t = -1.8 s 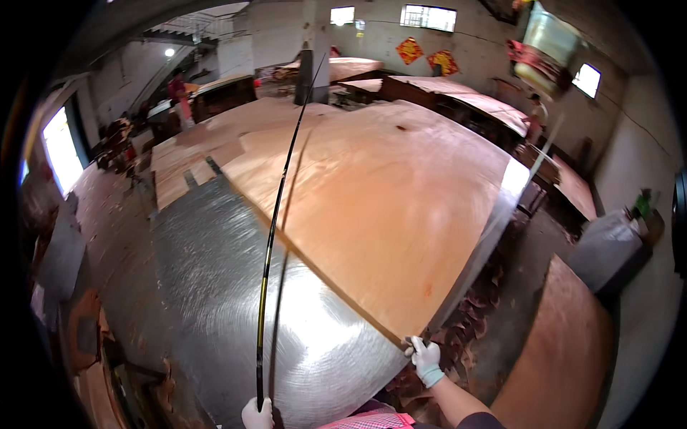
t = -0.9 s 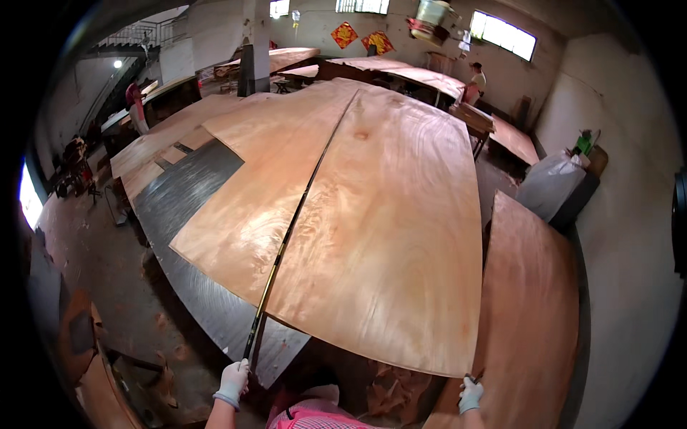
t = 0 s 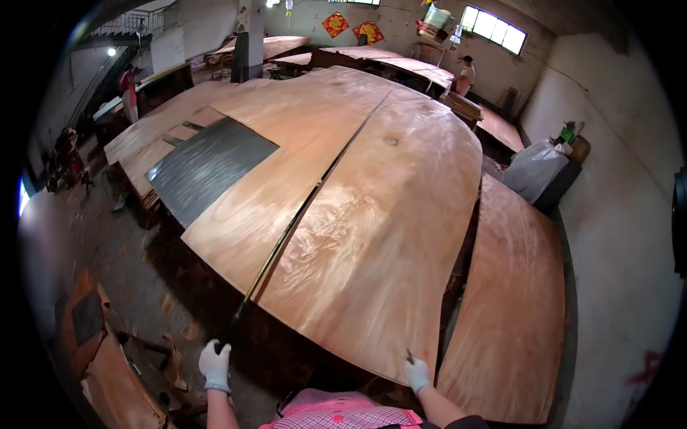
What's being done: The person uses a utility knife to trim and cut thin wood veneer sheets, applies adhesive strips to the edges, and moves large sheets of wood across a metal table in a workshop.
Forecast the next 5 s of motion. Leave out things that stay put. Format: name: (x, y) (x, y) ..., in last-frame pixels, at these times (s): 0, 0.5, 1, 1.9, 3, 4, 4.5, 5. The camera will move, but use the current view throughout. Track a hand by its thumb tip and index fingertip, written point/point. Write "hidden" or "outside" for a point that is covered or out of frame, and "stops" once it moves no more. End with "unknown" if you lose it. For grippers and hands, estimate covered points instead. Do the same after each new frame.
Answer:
large wood veneer sheet with knot: (360, 193) (331, 172) stops
long black rod: (316, 188) (303, 201) stops
utility knife: (410, 356) (303, 373) (278, 374) (261, 392) hidden hidden (297, 362) (319, 363)
clear plastic bottle with red cap: hidden hidden outside outside (321, 359) (386, 227) (274, 358) (195, 416)
left hand: (227, 348)/(215, 343) (196, 397)/(187, 390) outside outside (256, 370)/(256, 365) (259, 370)/(258, 363) (282, 373)/(288, 354) (212, 412)/(201, 409)
right hand: (405, 360)/(406, 358) (299, 376)/(296, 370) (277, 382)/(277, 383) (263, 396)/(251, 392) (320, 347)/(312, 350) (395, 220)/(382, 227) (294, 369)/(281, 339) (307, 362)/(302, 365)

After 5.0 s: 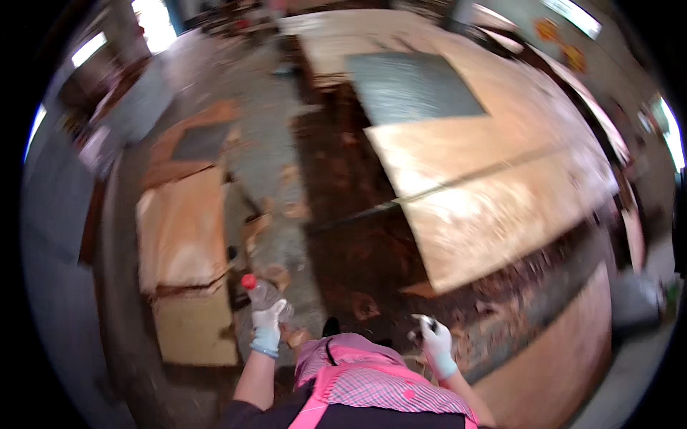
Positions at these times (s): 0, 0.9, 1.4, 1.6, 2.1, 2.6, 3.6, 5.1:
large wood veneer sheet with knot: (515, 177) (515, 177) (515, 177) (515, 177) (515, 177) (515, 177) (515, 177) (546, 168)
utility knife: (430, 325) (374, 304) (348, 297) (346, 306) (367, 312) (452, 326) (563, 322) (583, 212)
clear plastic bottle with red cap: (266, 299) (185, 336) (180, 336) hidden hidden hidden hidden hidden
curled veneer offcut: (193, 231) (193, 231) (193, 231) (199, 233) (196, 229) (233, 151) (524, 117) (543, 161)
left hand: (283, 302)/(272, 292) (202, 328)/(190, 337) (169, 264)/(154, 267) (161, 261)/(161, 272) (161, 241)/(167, 238) (257, 147)/(247, 132) (534, 161)/(538, 146) (547, 230)/(549, 236)
right hand: (423, 318)/(413, 317) (364, 300)/(359, 305) (338, 293)/(334, 297) (334, 304)/(332, 309) (355, 310)/(351, 313) (448, 321)/(440, 318) (562, 316)/(558, 317) (581, 208)/(579, 215)

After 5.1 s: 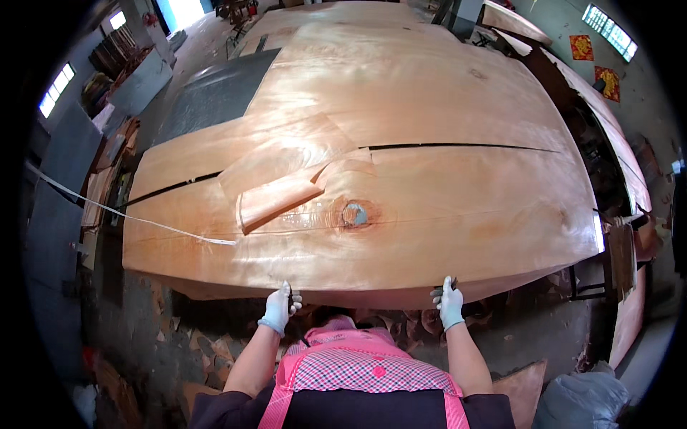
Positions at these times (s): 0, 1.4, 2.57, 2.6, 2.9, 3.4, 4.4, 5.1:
large wood veneer sheet with knot: (376, 188) (362, 184) (384, 172) stops
utility knife: (452, 284) (462, 290) (397, 257) (396, 257) (397, 257) (393, 264) (394, 269) (450, 251)
left hand: (285, 281)/(295, 292) (248, 285)/(253, 289) (346, 263)/(339, 236) (348, 262)/(341, 234) (348, 265)/(333, 235) (347, 265)/(327, 238) unknown
right hand: (448, 276)/(439, 287) (455, 280)/(449, 292) (408, 261)/(406, 231) (407, 261)/(405, 230) (407, 262)/(404, 231) (403, 266)/(392, 236) (400, 269)/(386, 240) (459, 255)/(452, 226)

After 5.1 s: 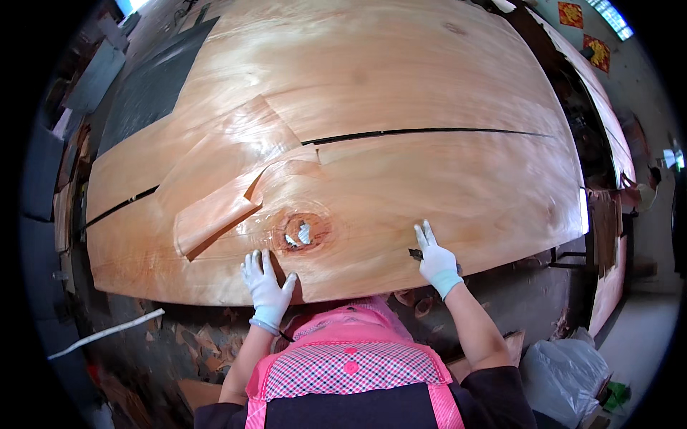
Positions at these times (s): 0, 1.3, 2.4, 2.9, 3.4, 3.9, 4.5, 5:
utility knife: (416, 254) (400, 238) (359, 216) (359, 205) (362, 223) (365, 216) (366, 250) (370, 271)
curled veneer offcut: (234, 177) (234, 177) (258, 217) (253, 210) (259, 220) (253, 225) (263, 234) (262, 228)
left hand: (293, 275)/(265, 250) (384, 233)/(376, 208) (241, 275)/(224, 248) (221, 266)/(207, 249) (241, 257)/(238, 239) (200, 285)/(206, 280) (307, 272)/(291, 244) (318, 275)/(304, 249)
right hand: (427, 258)/(419, 225) (408, 242)/(398, 210) (335, 212)/(344, 216) (340, 203)/(344, 208) (348, 228)/(351, 233) (345, 220)/(352, 228) (355, 246)/(362, 252) (384, 270)/(364, 241)

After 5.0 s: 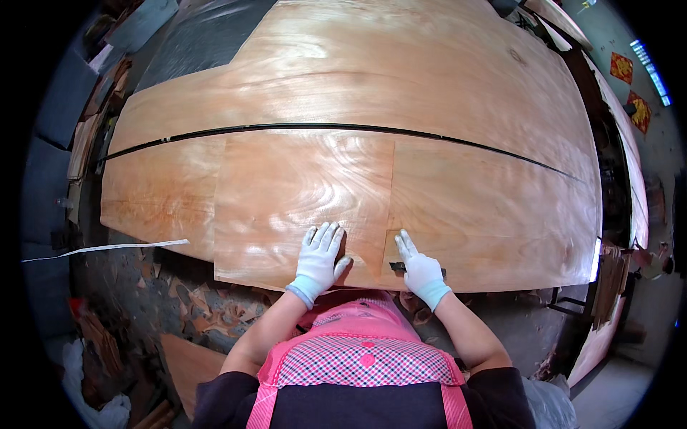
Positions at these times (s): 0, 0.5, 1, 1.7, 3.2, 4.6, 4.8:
utility knife: (398, 266) (420, 240) (395, 232) (377, 236) (310, 214) (361, 233) (359, 230)
left hand: (348, 258)/(340, 229) (346, 257)/(338, 230) (346, 253)/(334, 223) (305, 214)/(291, 193) (321, 220)/(280, 191) (318, 218)/(324, 189) (303, 221)/(291, 195)
right hand: (411, 268)/(399, 236) (431, 244)/(424, 213) (403, 237)/(399, 204) (368, 237)/(373, 212) (328, 201)/(300, 211) (365, 226)/(349, 210) (366, 228)/(350, 212)

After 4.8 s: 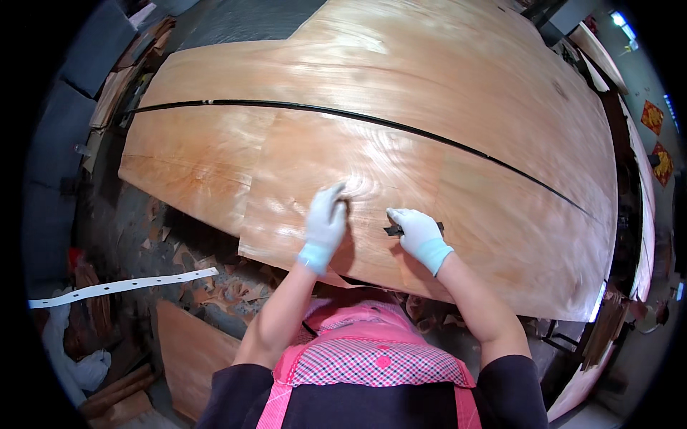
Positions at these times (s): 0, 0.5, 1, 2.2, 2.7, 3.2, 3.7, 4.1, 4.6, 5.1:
utility knife: (396, 231) (399, 225) (398, 226) (350, 194) (243, 170) (339, 312) (374, 256) (388, 217) stops
curled veneer offcut: (343, 188) (338, 195) (332, 132) (238, 164) stops
long white perforated tape strip: (123, 285) (123, 285) (123, 285) (123, 285) (163, 1) (172, 55) (74, 190) stops
short piece of white tape: hidden hidden hidden hidden hidden hidden (342, 264) (331, 216) (343, 210) hidden
left hand: (343, 211)/(336, 183) (275, 263)/(282, 262) (321, 176)/(329, 133) (229, 235)/(218, 224) (220, 249)/(216, 244) (254, 207)/(245, 187) (331, 281)/(335, 282) (322, 233)/(329, 237) (341, 216)/(345, 224) (295, 226)/(288, 231)
right hand: (403, 230)/(390, 212) (406, 231)/(391, 213) (406, 233)/(390, 215) (339, 197)/(311, 166) (209, 187)/(210, 185) (310, 305)/(299, 293) (376, 258)/(367, 230) (370, 221)/(360, 208) (369, 220)/(352, 202) (360, 227)/(344, 208)

